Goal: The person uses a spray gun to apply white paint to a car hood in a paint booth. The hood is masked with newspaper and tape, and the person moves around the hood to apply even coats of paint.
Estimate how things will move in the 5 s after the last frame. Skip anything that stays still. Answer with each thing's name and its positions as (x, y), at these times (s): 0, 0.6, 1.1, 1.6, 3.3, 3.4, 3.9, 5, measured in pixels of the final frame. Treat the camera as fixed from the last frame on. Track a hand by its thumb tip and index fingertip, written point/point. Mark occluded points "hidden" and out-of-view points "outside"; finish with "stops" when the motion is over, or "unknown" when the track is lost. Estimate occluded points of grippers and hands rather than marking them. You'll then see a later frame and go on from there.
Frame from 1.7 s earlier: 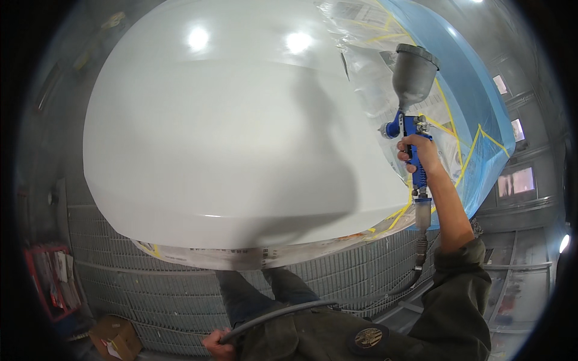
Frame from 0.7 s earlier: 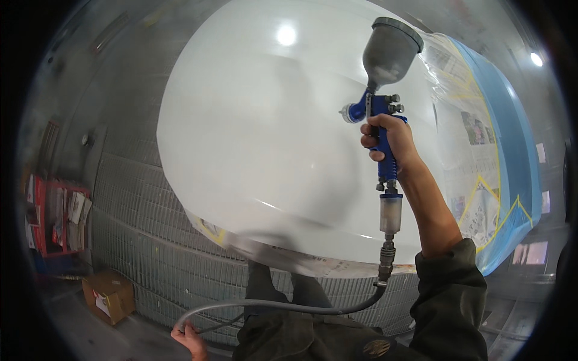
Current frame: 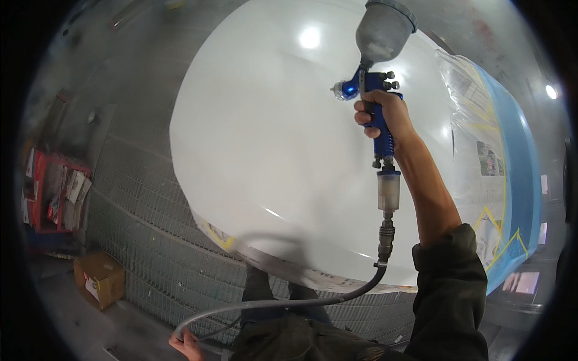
blue spray gun with gray cup: (376, 84) (468, 161) (491, 175) (463, 128) (506, 127) (505, 134) (509, 137) hidden
gray air hose: (284, 303) (347, 317) (365, 301) (335, 305) (405, 307) (408, 305) (408, 293) (370, 272)
left hand: (181, 326)/(188, 340) (235, 333)/(237, 334) (262, 338)/(259, 341) (216, 340)/(219, 343) outside outside outside outside
right hand: (366, 95)/(367, 100) (461, 170)/(460, 174) (484, 179)/(483, 183) (454, 133)/(453, 137) (500, 129)/(497, 137) (499, 137)/(497, 145) (502, 136)/(501, 143) (436, 19)/(428, 21)

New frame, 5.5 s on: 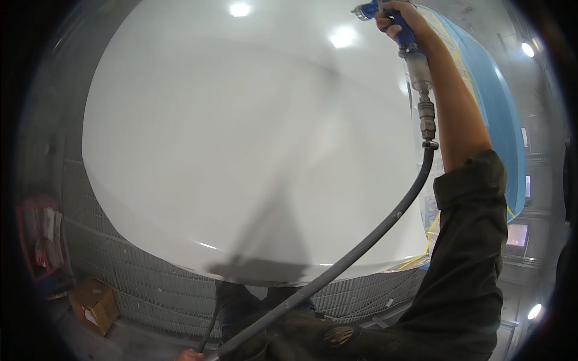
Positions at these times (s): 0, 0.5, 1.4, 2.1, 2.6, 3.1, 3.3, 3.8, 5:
blue spray gun with gray cup: (396, 13) (440, 32) outside outside outside (417, 6) (430, 13) (420, 8) outside
gray air hose: (348, 260) (377, 257) (330, 236) (327, 228) (369, 238) (350, 248) (335, 244) (325, 223) (348, 214)
left hand: (202, 360)/(190, 353) outside outside outside outside outside outside/(147, 358) outside outside
right hand: (379, 4)/(379, 12) (430, 31)/(431, 41) outside outside outside/(389, 1) (404, 4)/(407, 12) (416, 12)/(418, 19) (407, 4)/(408, 13) outside

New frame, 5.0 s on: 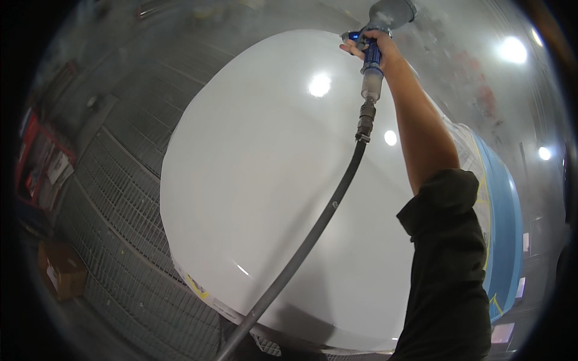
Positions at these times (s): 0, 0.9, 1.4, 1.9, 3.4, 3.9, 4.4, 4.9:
blue spray gun with gray cup: (376, 36) hidden hidden (129, 340) (175, 83) (242, 28) (299, 10) (299, 9)
gray air hose: (305, 248) outside (131, 359) (54, 213) (153, 42) (190, 21) (230, 5) (222, 14)
left hand: outside (148, 294)/(147, 292) (77, 259)/(74, 258) (48, 146)/(46, 145) (167, 10)/(164, 9) outside outside outside

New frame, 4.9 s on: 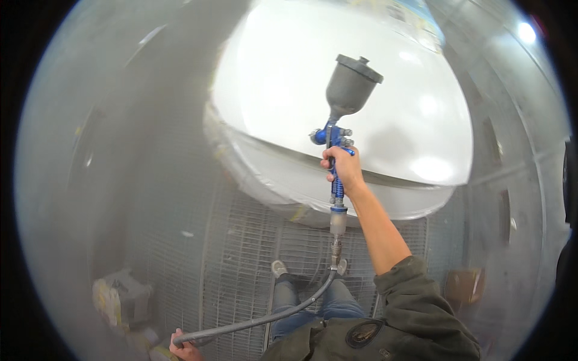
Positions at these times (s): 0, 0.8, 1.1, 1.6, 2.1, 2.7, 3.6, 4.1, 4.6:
blue spray gun with gray cup: (336, 137) (369, 167) (400, 181) (417, 177) (397, 152) (392, 145) (441, 164) (422, 158) (434, 173)
gray air hose: (266, 319) (270, 295) (294, 295) (301, 280) (276, 297) (293, 329) (378, 331) (341, 328) (330, 305)
left hand: (178, 335)/(179, 333) (204, 269)/(204, 274) (226, 279)/(226, 281) (224, 285)/(225, 287) (185, 282)/(188, 288) (197, 334)/(207, 342) (301, 360)/outside (246, 318)/(248, 312) (245, 302)/(244, 301)
right hand: (327, 152)/(325, 156) (363, 178)/(361, 184) (393, 190)/(392, 195) (410, 184)/(409, 187) (388, 164)/(387, 168) (384, 159)/(382, 164) (438, 177)/(437, 182) (418, 172)/(419, 177) (428, 184)/(427, 187)

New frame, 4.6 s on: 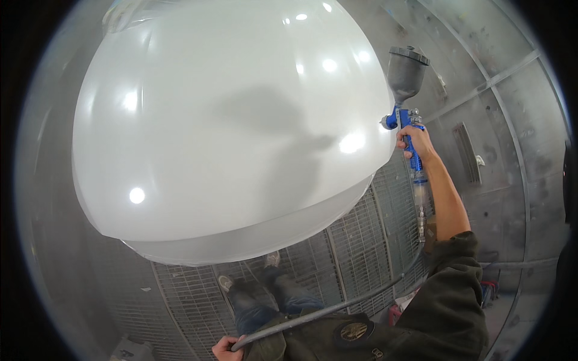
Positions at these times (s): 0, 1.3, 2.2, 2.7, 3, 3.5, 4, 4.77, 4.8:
blue spray gun with gray cup: (406, 119) (396, 83) (419, 85) (425, 97) (426, 98) (438, 105) (422, 74) (415, 64) (415, 63)
gray air hose: (339, 307) (370, 329) (422, 296) (432, 285) (422, 292) (378, 282) (392, 301) (408, 302) (408, 303)
left hand: (240, 340)/(238, 339) outside (392, 357)/(395, 360) (360, 337)/(366, 347) (326, 342)/(328, 349) (295, 357)/(292, 359) outside outside outside
right hand: (402, 132)/(403, 136) (394, 99)/(393, 104) (417, 99)/(418, 104) (427, 110)/(427, 113) (426, 111)/(427, 114) (434, 112)/(435, 116) (418, 83)/(418, 87) (411, 75)/(412, 77) (410, 74)/(411, 76)

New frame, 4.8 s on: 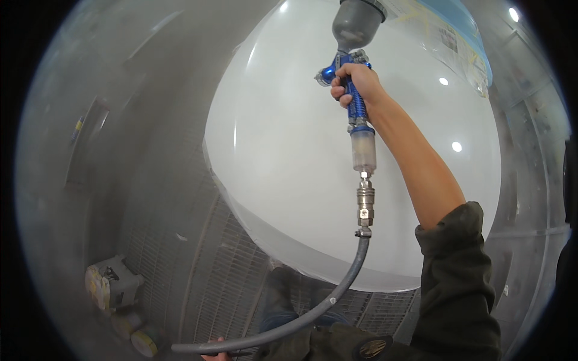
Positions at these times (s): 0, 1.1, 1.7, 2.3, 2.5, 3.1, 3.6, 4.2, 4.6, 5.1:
blue spray gun with gray cup: (348, 61) (469, 122) (434, 92) (448, 110) (337, 87) (63, 118) (61, 101) (94, 38) (119, 7) outside
gray air hose: (296, 325) (384, 342) (318, 322) (249, 276) (190, 284) (116, 275) (102, 220) (95, 133) (106, 92) (143, 62)
left hand: (216, 339)/(222, 346) (280, 350)/(278, 358) (204, 287)/(200, 297) (155, 269)/(156, 267) (129, 249)/(129, 249) (87, 241)/(88, 247) (81, 196)/(80, 203) (99, 109)/(95, 113) (121, 61)/(117, 64) (167, 35)/(162, 38)
right hand: (338, 74)/(341, 76) (464, 132)/(464, 134) (431, 104)/(431, 109) (434, 113)/(439, 116) (316, 108)/(335, 102) (64, 140)/(83, 115) (63, 114)/(75, 94) (92, 49)/(106, 38) (117, 14)/(130, 8) outside

